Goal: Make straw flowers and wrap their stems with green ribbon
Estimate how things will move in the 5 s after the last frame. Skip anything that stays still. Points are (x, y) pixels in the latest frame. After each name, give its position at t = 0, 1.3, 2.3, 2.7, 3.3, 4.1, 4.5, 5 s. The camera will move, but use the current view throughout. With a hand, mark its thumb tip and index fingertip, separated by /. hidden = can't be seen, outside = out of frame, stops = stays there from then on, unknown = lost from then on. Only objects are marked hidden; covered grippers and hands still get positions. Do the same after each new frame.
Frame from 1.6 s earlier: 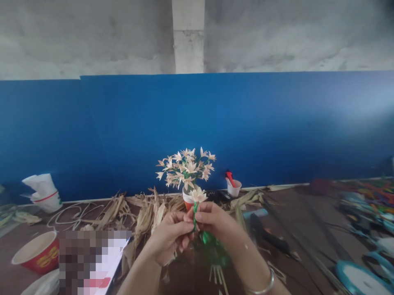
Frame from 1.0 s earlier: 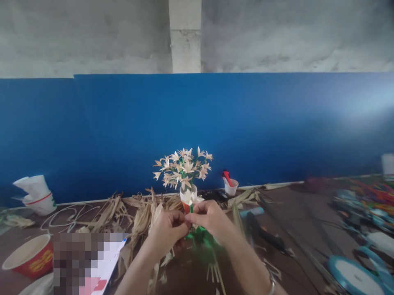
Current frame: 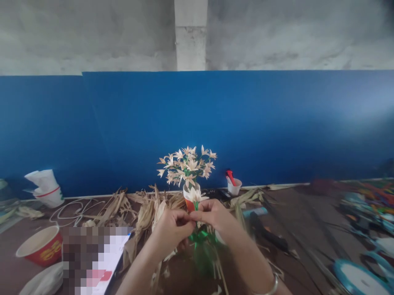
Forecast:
green ribbon: (200, 236) (198, 233) (202, 237) (200, 233) (208, 232) (205, 232) (201, 234) (202, 235)
left hand: (195, 222)/(193, 230) (192, 214)/(194, 222) (197, 218)/(190, 224) (192, 219)/(192, 228) (195, 225)/(195, 227) (197, 225)/(194, 231) (199, 220)/(192, 229) (198, 221)/(191, 224)
right hand: (189, 215)/(203, 220) (195, 210)/(196, 213) (194, 214)/(198, 217) (192, 213)/(197, 216) (194, 216)/(203, 218) (193, 219)/(202, 221) (191, 217)/(200, 217) (194, 217)/(195, 219)

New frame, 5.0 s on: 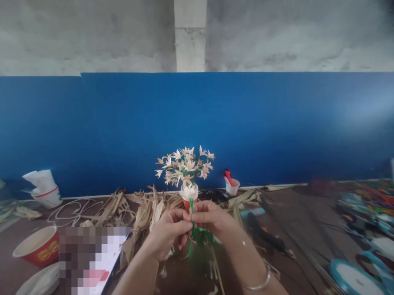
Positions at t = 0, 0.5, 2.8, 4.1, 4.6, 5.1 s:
straw flower sprig with green stem: (191, 202) (189, 201) (183, 198) (189, 199) (193, 201) (192, 203)
left hand: (195, 222)/(188, 224) (193, 216)/(193, 223) (185, 216)/(180, 220) (193, 221)/(186, 226) (193, 225)/(190, 228) (186, 234)/(191, 230)

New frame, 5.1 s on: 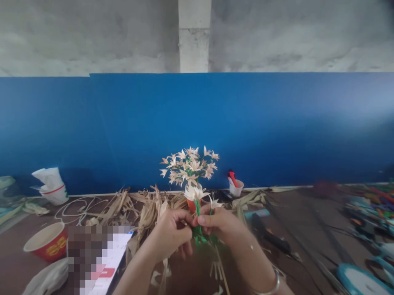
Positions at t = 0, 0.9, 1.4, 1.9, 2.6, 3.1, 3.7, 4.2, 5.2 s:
straw flower sprig with green stem: (196, 202) (206, 201) (200, 200) (202, 201) (201, 199) (202, 199) (203, 200) (201, 199) (191, 194)
green ribbon: (199, 234) (207, 234) (208, 236) (205, 234) (208, 234) (209, 232) (208, 234) (205, 233) (204, 227)
single straw flower: (214, 205) (223, 204) (220, 200) (218, 200) (221, 202) (221, 199) (221, 198) (220, 199) (204, 201)
left hand: (190, 233)/(196, 230) (201, 221)/(193, 229) (199, 222)/(191, 228) (200, 223)/(191, 229) (201, 222)/(193, 227) (201, 217)/(194, 227) (201, 220)/(192, 228) (199, 219)/(192, 227) (193, 210)/(188, 216)
right hand: (198, 220)/(196, 222) (199, 216)/(201, 219) (194, 215)/(205, 218) (193, 218)/(205, 219) (196, 214)/(204, 217) (195, 211)/(205, 215) (194, 214)/(203, 215) (195, 212)/(203, 215) (198, 217)/(199, 213)

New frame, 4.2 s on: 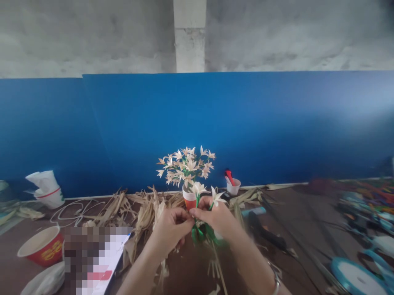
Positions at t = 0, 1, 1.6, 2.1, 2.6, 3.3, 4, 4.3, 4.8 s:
straw flower sprig with green stem: (198, 198) (188, 193) (188, 194) (195, 199) (194, 198) (197, 197) (198, 201) stops
single straw flower: (216, 198) (201, 200) (210, 195) (211, 196) (210, 195) (211, 197) (213, 200) stops
left hand: (196, 219)/(189, 226) (189, 210)/(185, 216) (192, 210)/(186, 216) (197, 220)/(189, 224) (195, 217)/(189, 226) (196, 219)/(189, 225) (196, 228)/(196, 234) (193, 232)/(195, 231) (191, 236)/(196, 232)
right hand: (192, 211)/(200, 214) (194, 216)/(196, 212) (196, 210)/(195, 209) (193, 212)/(194, 218) (190, 209)/(198, 216) (194, 213)/(196, 218) (196, 220)/(200, 224) stops

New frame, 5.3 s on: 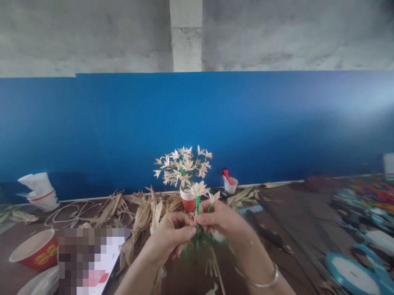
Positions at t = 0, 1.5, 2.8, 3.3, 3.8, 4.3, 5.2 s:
straw flower sprig with green stem: (198, 201) (184, 192) (191, 197) (198, 201) (201, 197) (203, 200) (197, 200)
green ribbon: (199, 236) (190, 234) (192, 236) (195, 240) (196, 239) (199, 237) (189, 243)
single straw flower: (213, 199) (212, 195) (194, 188) hidden hidden hidden hidden
left hand: (197, 226)/(191, 232) (187, 212)/(184, 219) (194, 218)/(188, 222) (195, 228)/(191, 231) (195, 221)/(192, 225) (196, 226)/(196, 231) (193, 223)/(189, 229)
right hand: (195, 220)/(199, 223) (198, 210)/(196, 204) (189, 220)/(190, 212) (193, 227)/(195, 226) (191, 218)/(188, 212) (199, 219)/(193, 219) (189, 216)/(202, 219)

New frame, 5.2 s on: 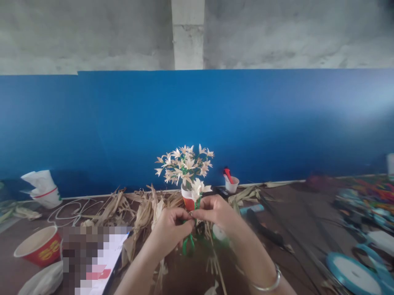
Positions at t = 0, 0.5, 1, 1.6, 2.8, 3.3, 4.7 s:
green ribbon: (190, 241) (193, 238) (190, 239) (191, 239) (192, 237) (195, 234) (198, 236)
right hand: (190, 214)/(203, 217) (195, 215)/(190, 217) (191, 213)/(199, 217) (192, 211)/(198, 216) (193, 216)/(199, 219) (192, 222)/(200, 224) (192, 220)/(196, 222)

